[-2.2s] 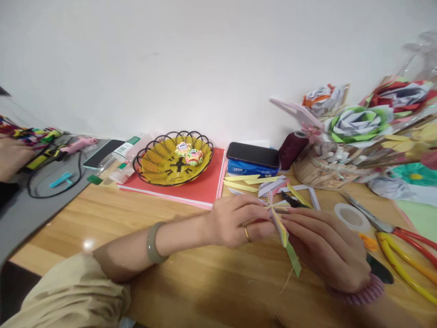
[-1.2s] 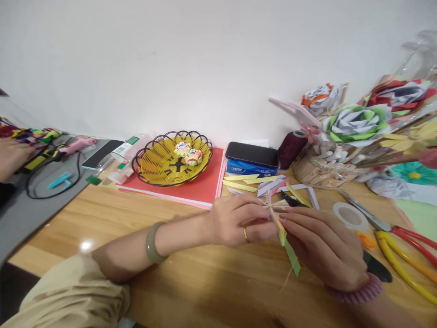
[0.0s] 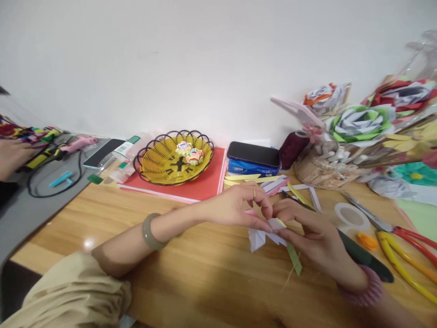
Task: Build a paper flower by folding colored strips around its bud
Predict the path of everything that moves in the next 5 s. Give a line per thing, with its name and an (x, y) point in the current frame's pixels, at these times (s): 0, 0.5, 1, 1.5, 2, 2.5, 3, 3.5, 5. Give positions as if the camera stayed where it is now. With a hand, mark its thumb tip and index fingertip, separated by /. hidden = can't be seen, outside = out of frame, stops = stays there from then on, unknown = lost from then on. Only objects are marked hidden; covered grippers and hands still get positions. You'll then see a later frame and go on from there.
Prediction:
partly folded paper flower with white bud and colored strips: (271, 228) (272, 229) (271, 225) (271, 227) (269, 224) (268, 225) (268, 225) (266, 220) (270, 219)
left hand: (273, 232)/(267, 219) (272, 224)/(266, 216) (275, 221)/(264, 211) (271, 224)/(268, 213) (269, 220)/(261, 212) (267, 222)/(268, 214) (268, 222)/(269, 215) (269, 220)/(265, 208) (274, 208)/(271, 205)
right hand: (274, 226)/(273, 227) (273, 222)/(276, 224) (272, 218)/(277, 218) (271, 222)/(275, 221) (268, 219)/(275, 220) (268, 218)/(270, 219) (269, 221)/(275, 220) (266, 216)/(270, 215) (279, 214)/(276, 215)

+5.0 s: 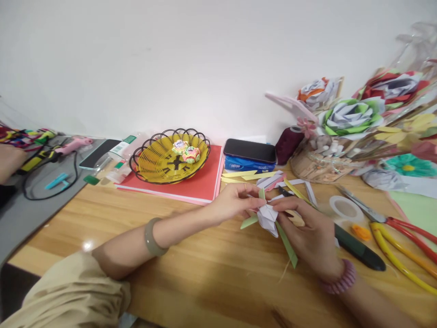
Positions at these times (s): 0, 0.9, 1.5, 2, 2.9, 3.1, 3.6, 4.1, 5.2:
partly folded paper flower with white bud and colored strips: (266, 214) (266, 194) (265, 200) (264, 196) (264, 195) (263, 188) (267, 205) (264, 215) (259, 216)
left hand: (270, 203)/(267, 201) (254, 195)/(264, 199) (254, 198)/(263, 199) (259, 195)/(256, 191) (259, 193)/(254, 188) (256, 186)/(248, 181) (264, 199)/(255, 195) (270, 207)/(268, 196) (267, 210)/(267, 205)
right hand: (275, 209)/(272, 210) (272, 202)/(275, 203) (273, 202)/(280, 213) (273, 201)/(280, 211) (274, 201)/(280, 211) (285, 194)/(288, 207) (280, 197)/(273, 194) (269, 206)/(266, 192) (265, 204)/(262, 205)

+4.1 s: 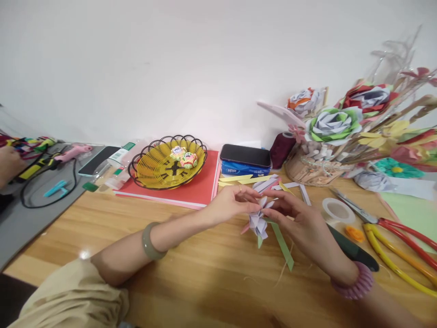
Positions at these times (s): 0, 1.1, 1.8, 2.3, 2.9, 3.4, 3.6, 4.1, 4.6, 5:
left hand: (264, 210)/(262, 199) (262, 213)/(262, 208) (259, 205)/(254, 200) (262, 210)/(257, 201) (263, 220)/(258, 217) (269, 223)/(261, 213) (265, 216)/(262, 209) (265, 216)/(257, 208) (265, 216)/(259, 216) (262, 215)/(259, 218)
right hand: (263, 209)/(260, 196) (260, 208)/(257, 209) (267, 210)/(260, 199) (267, 211)/(262, 207) (272, 223)/(267, 224) (269, 220)/(266, 220) (267, 213)/(267, 213) (266, 213)/(261, 210) (269, 219)/(265, 222) (269, 220)/(265, 217)

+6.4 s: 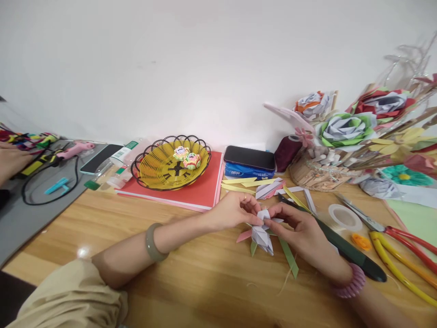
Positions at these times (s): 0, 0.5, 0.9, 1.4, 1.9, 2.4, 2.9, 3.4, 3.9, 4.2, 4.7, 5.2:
partly folded paper flower with white bud and colored strips: (262, 230) (262, 229) (261, 231) (262, 232) (261, 232) (263, 223) (264, 206) (264, 206) (266, 207) (266, 210) (266, 216) (263, 216)
left hand: (265, 225)/(260, 215) (260, 220)/(257, 214) (263, 231)/(258, 219) (263, 235)/(260, 224) (260, 229)/(256, 223) (261, 212)/(265, 201) (264, 205)/(258, 200) (266, 204)/(258, 200) (265, 202)/(257, 200) (267, 204)/(263, 202) (268, 208)/(269, 210) (267, 203)/(264, 205)
right hand: (264, 219)/(264, 222) (262, 220)/(259, 224) (261, 223)/(256, 227) (259, 224)/(260, 232) (261, 224)/(267, 235) (274, 220)/(268, 220) (266, 214)/(268, 229) (273, 211)/(275, 227) (275, 213)/(276, 229) (283, 213)/(276, 205) (277, 224)/(267, 219) (277, 225)/(267, 222)

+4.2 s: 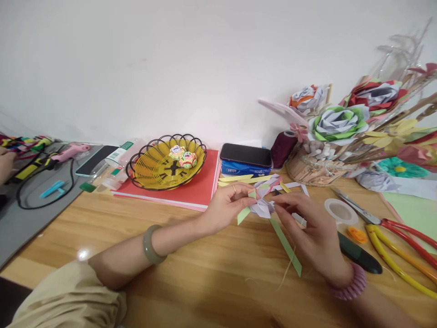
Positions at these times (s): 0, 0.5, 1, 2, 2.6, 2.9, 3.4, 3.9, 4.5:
left hand: (262, 200)/(258, 198) (263, 204)/(264, 206) (262, 199)/(260, 201) (245, 202)/(246, 193) (262, 226)/(271, 203) (262, 224)/(262, 203) (252, 225)/(270, 208) (254, 215)/(259, 222) (253, 220)/(258, 230)
right hand: (278, 209)/(271, 201) (273, 220)/(262, 215) (273, 221)/(263, 219) (273, 200)/(276, 201) (273, 210)/(271, 192) (272, 212)/(264, 202) (277, 207)/(268, 199) (276, 215)/(267, 211) (278, 213)/(270, 210)

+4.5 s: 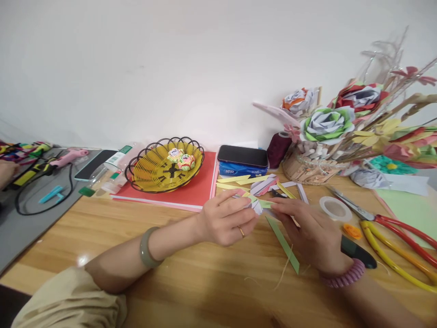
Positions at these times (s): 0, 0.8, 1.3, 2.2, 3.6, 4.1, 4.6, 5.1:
partly folded paper flower with white bud and colored strips: (255, 205) (266, 205) (264, 206) (261, 203) (262, 200) (259, 219) (257, 212) (258, 218)
left hand: (251, 219)/(256, 228) (264, 213)/(264, 197) (264, 211)/(262, 197) (264, 211)/(262, 195) (259, 205)/(263, 191) (264, 223)/(277, 199) (259, 205)/(249, 195) (262, 214)/(261, 207)
right hand: (275, 212)/(266, 209) (278, 209)/(273, 206) (274, 210)/(271, 209) (273, 215)/(265, 210) (269, 212)/(267, 210) (271, 214)/(263, 206) (265, 209)/(259, 200) (267, 212)/(261, 200)

